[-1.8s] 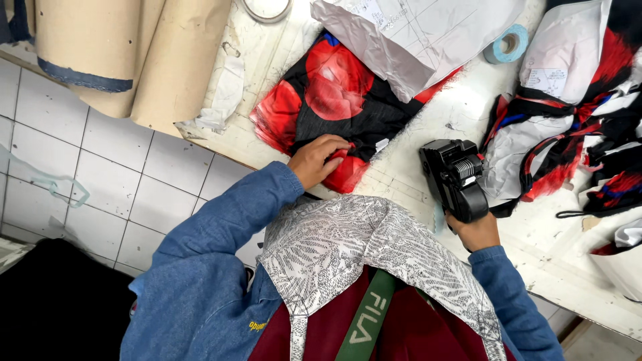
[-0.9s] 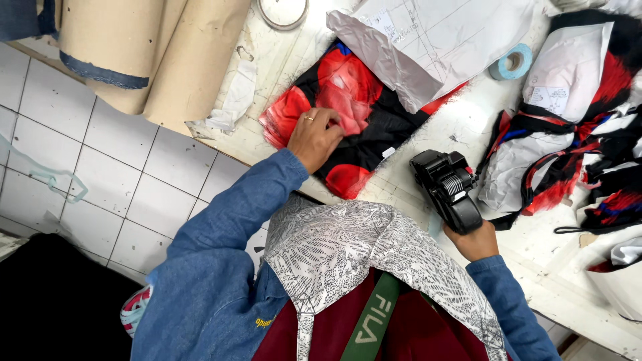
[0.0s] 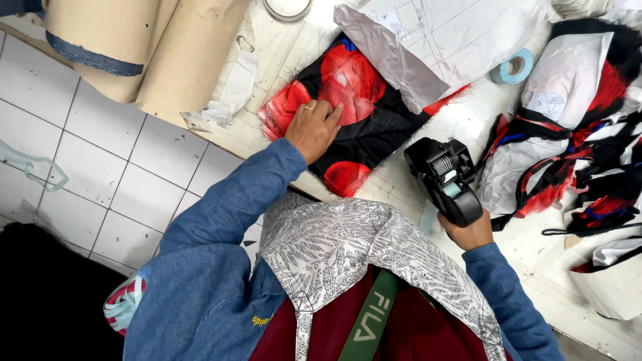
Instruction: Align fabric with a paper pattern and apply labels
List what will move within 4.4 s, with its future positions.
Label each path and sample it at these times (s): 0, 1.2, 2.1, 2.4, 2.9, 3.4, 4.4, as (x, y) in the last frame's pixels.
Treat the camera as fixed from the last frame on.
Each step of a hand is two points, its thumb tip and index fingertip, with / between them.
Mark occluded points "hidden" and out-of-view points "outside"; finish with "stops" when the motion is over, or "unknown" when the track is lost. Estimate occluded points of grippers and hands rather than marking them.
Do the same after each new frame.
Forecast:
black label gun: (443, 178) (440, 181) (451, 182) (424, 179) (430, 180) (448, 182) (441, 184)
left hand: (340, 125)/(343, 108) (351, 162)/(349, 145) (342, 148)/(344, 138) (342, 134)/(341, 114) (345, 139)/(343, 118) (350, 157)/(345, 143) (339, 135)/(339, 116)

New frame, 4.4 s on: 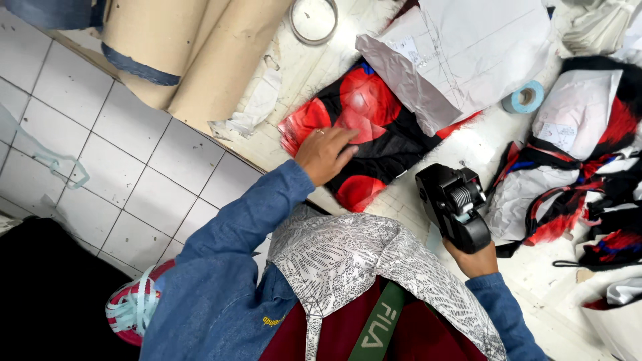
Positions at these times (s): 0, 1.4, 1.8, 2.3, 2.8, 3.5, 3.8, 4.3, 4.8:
black label gun: (452, 205) (431, 202) (452, 214) (456, 208) (456, 208) (442, 210) stops
left hand: (356, 150)/(357, 133) (352, 133)/(354, 117) (363, 165)/(356, 162) (356, 166)/(367, 142) (362, 172)/(368, 158) (354, 141)/(355, 136) (361, 181)/(359, 179) (350, 203)/(366, 183) (354, 162)/(352, 149)
right hand: (444, 236)/(454, 229) (431, 240)/(443, 234) (445, 249)/(457, 248) (445, 240)/(457, 231) (444, 239)/(456, 232) (440, 247)/(456, 244) (442, 249)/(455, 249) (443, 247)/(457, 244) (441, 243)/(452, 240)

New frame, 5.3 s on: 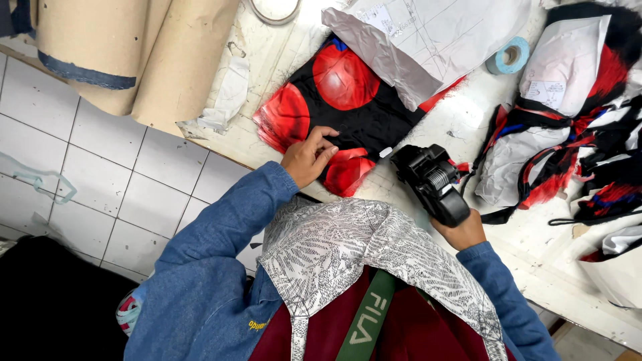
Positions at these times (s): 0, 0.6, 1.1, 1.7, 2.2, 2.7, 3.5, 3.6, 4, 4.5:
black label gun: (430, 182) (440, 185) (458, 192) stops
red and black fabric stack: (348, 112) (348, 112) (312, 38) (312, 38) (312, 38) (312, 38) (312, 38) (312, 38) (312, 38) (399, 63)
white paper pattern: (426, 38) (426, 38) (429, 24) (383, 95) (384, 100) (384, 100) (393, 90) (395, 97) (375, 92) (367, 88)
left hand: (334, 148)/(334, 135) (341, 151)/(343, 122) (343, 80)/(397, 68) (300, 162)/(324, 148) outside outside outside (412, 40)/outside (380, 86)/(408, 52) (377, 93)/(405, 62)
right hand: (428, 217)/(440, 210) (425, 225)/(442, 214) (458, 223)/(506, 211) (353, 103)/(378, 74) outside outside (526, 53)/(560, 30) (468, 89)/(501, 78) (383, 148)/(407, 156) (358, 154)/(387, 167)

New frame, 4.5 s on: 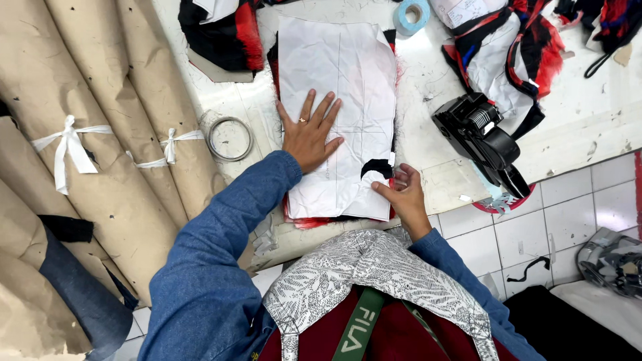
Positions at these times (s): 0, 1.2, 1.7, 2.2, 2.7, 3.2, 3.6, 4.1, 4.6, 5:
red and black fabric stack: (336, 125) (307, 149) (299, 165) (318, 156) (313, 153) (317, 138) (320, 138) (317, 136) (302, 104) outside
white paper pattern: (336, 118) (282, 115) (277, 105) (279, 102) (280, 101) (280, 100) (278, 95) (278, 90) (267, 6) outside
brown paper sheet: hidden (379, 144) (357, 151) (341, 152) (339, 152) (356, 148) (361, 155) (362, 151) (367, 107) (352, 5)
left hand: (343, 139)/(341, 103) (344, 144)/(266, 118) (327, 151)/(263, 123) (320, 142)/(258, 121) (312, 147)/(255, 117) (332, 131)/(265, 115) (328, 128)/(263, 111) (337, 126)/(267, 101) (333, 104)/(295, 66) outside
right hand: (370, 186)/(400, 170) (352, 230)/(345, 187) (366, 181)/(370, 160) (358, 189)/(344, 162) (379, 180)/(370, 151) (331, 164)/(353, 119) (349, 168)/(358, 113) (343, 139)/(357, 93) (345, 125)/(344, 89) outside

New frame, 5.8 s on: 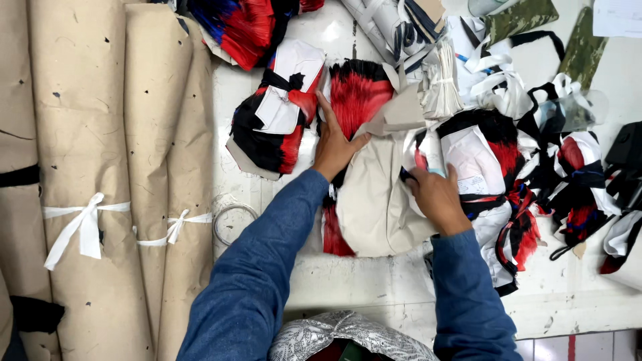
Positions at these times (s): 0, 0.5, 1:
red and black fabric stack: (353, 150) (350, 181) (339, 201)
white paper pattern: (325, 90) (321, 131) (313, 183)
black and red fabric strip: (411, 172) (365, 196) (302, 228)
brown paper sheet: (381, 186) (377, 206) (371, 222)
left hand: (367, 139)/(318, 97) (329, 164)/(332, 134) (284, 240)/(283, 201)
right hand: (409, 178)/(409, 172) (362, 192)/(377, 162) (352, 219)/(366, 188)

